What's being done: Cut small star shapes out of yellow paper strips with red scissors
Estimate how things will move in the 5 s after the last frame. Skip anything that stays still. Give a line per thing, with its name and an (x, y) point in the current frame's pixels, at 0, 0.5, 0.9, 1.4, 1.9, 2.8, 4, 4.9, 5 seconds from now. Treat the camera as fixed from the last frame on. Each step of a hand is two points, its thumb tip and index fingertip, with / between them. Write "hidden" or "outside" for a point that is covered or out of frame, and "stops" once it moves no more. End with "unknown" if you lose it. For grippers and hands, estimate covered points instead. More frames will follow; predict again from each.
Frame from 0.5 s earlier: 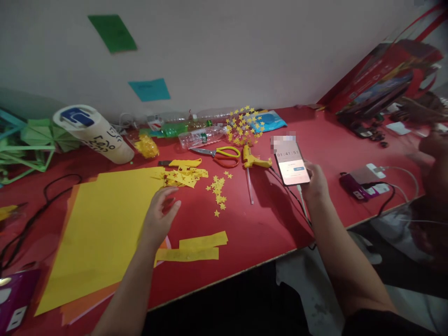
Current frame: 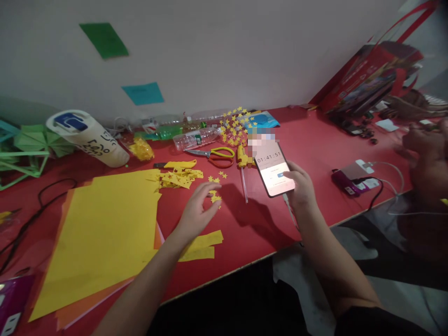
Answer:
black smartphone with white charging cable: (273, 168) (261, 172) (255, 177) (245, 183) (230, 184) (222, 187) stops
left hand: (219, 199)/(221, 188) (274, 207)/(250, 169) (264, 213)/(233, 177) (252, 217)/(228, 180) (236, 217)/(217, 183) (231, 217)/(216, 195) stops
right hand: (282, 174)/(276, 163) (273, 180)/(269, 174) (269, 175)/(267, 168) (247, 166)/(249, 162) (236, 168)/(235, 161) (230, 180)/(228, 166) (231, 180)/(233, 170) (229, 181)/(233, 170) (228, 182)/(232, 170)

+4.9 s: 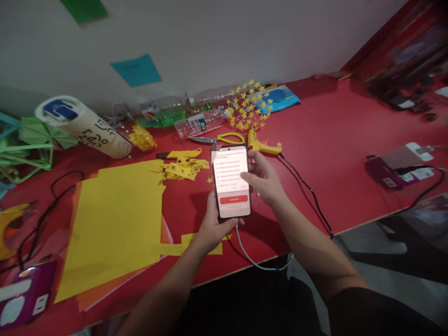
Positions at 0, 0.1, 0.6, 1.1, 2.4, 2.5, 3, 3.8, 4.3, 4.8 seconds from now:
black smartphone with white charging cable: (232, 182) (232, 182) (225, 178) (226, 179) (227, 179) (231, 181) (253, 183) (264, 188) stops
left hand: (240, 217)/(225, 190) (240, 217)/(224, 190) (238, 215)/(220, 190) (238, 214)/(221, 189) (239, 219)/(221, 184) (241, 219)/(224, 183) (263, 224)/(239, 182) (274, 236)/(254, 192) (275, 235)/(253, 190) (277, 235)/(256, 192)
right hand: (238, 174)/(242, 161) (236, 175)/(241, 161) (236, 185)/(230, 153) (237, 182)/(231, 153) (237, 199)/(235, 166) (236, 212)/(238, 167) (259, 218)/(264, 166) (265, 196)/(274, 178) (260, 188)/(271, 174) (260, 187)/(273, 174)

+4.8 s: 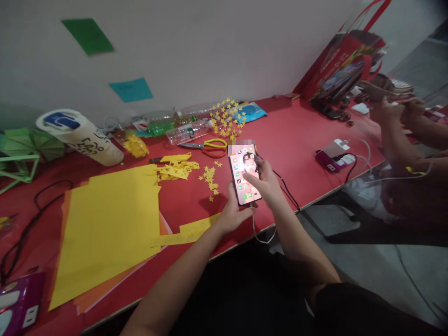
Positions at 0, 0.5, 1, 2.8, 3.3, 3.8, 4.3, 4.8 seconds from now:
left hand: (257, 207)/(240, 181) (257, 209)/(240, 182) (261, 206)/(239, 174) (257, 205)/(234, 171) (258, 206)/(236, 172) (258, 208)/(240, 173) stops
right hand: (242, 173)/(251, 165) (241, 174)/(251, 167) (255, 172)/(254, 165) (252, 201)/(251, 158) (254, 201)/(251, 158) (257, 181)/(258, 168) (254, 185)/(257, 167) (254, 187)/(257, 167)

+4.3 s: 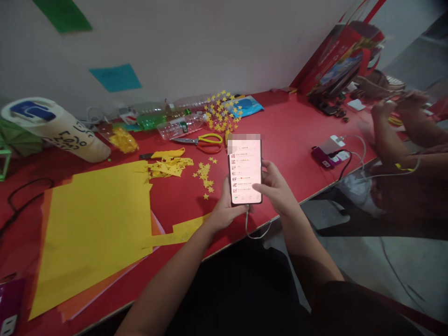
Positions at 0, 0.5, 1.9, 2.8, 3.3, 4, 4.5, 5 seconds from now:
black smartphone with white charging cable: (246, 171) (245, 170) (245, 166) (238, 168) stops
left hand: (253, 205)/(237, 172) (254, 205)/(236, 172) (253, 204)/(236, 169) (247, 204)/(228, 169) (246, 204)/(227, 169) (247, 205)/(227, 169) (245, 203)/(223, 168) (245, 202)/(222, 167)
right hand: (250, 183)/(253, 164) (250, 185)/(253, 164) (254, 170)/(256, 147) (247, 169)/(246, 150) (242, 177)/(245, 151) (248, 168)/(247, 152) (236, 188)/(242, 145) (234, 187)/(242, 145)

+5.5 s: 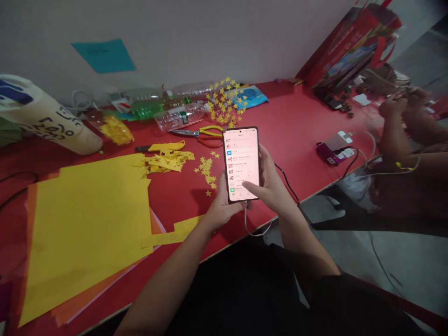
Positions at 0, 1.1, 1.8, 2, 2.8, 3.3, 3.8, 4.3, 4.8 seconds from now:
black smartphone with white charging cable: (242, 164) (241, 163) (236, 161) (233, 159) stops
left hand: (252, 201)/(229, 164) (251, 200)/(225, 165) (246, 199)/(223, 166) (243, 195)/(218, 164) (242, 192)/(220, 165) (241, 193)/(218, 166) (242, 194)/(221, 168) (241, 194)/(223, 169) (241, 194)/(217, 166)
right hand: (240, 182)/(250, 141) (244, 179)/(248, 144) (251, 138)/(248, 136) (241, 132)/(243, 130) (237, 145)/(234, 131) (238, 145)/(235, 130) (238, 143)/(239, 132) (237, 142)/(239, 133) (240, 139)/(235, 137)

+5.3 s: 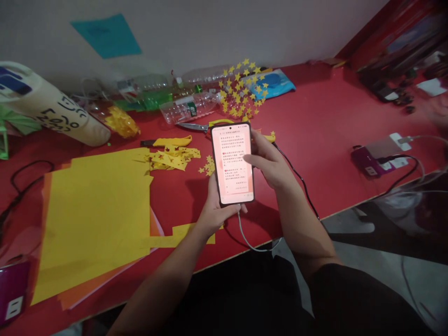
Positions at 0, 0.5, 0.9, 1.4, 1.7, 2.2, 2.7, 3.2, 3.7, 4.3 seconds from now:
black smartphone with white charging cable: (233, 163) (233, 163) (234, 164) (234, 163) (233, 163) (234, 164) (231, 163) (226, 161) (224, 161) (228, 162)
right hand: (240, 157)/(235, 131) (238, 167)/(234, 126) (238, 167)/(234, 127) (238, 167)/(233, 126) (240, 169)/(235, 124) (240, 165)/(231, 127) (239, 167)/(231, 126) (235, 162)/(226, 129) (232, 163)/(223, 128) (234, 168)/(231, 124)

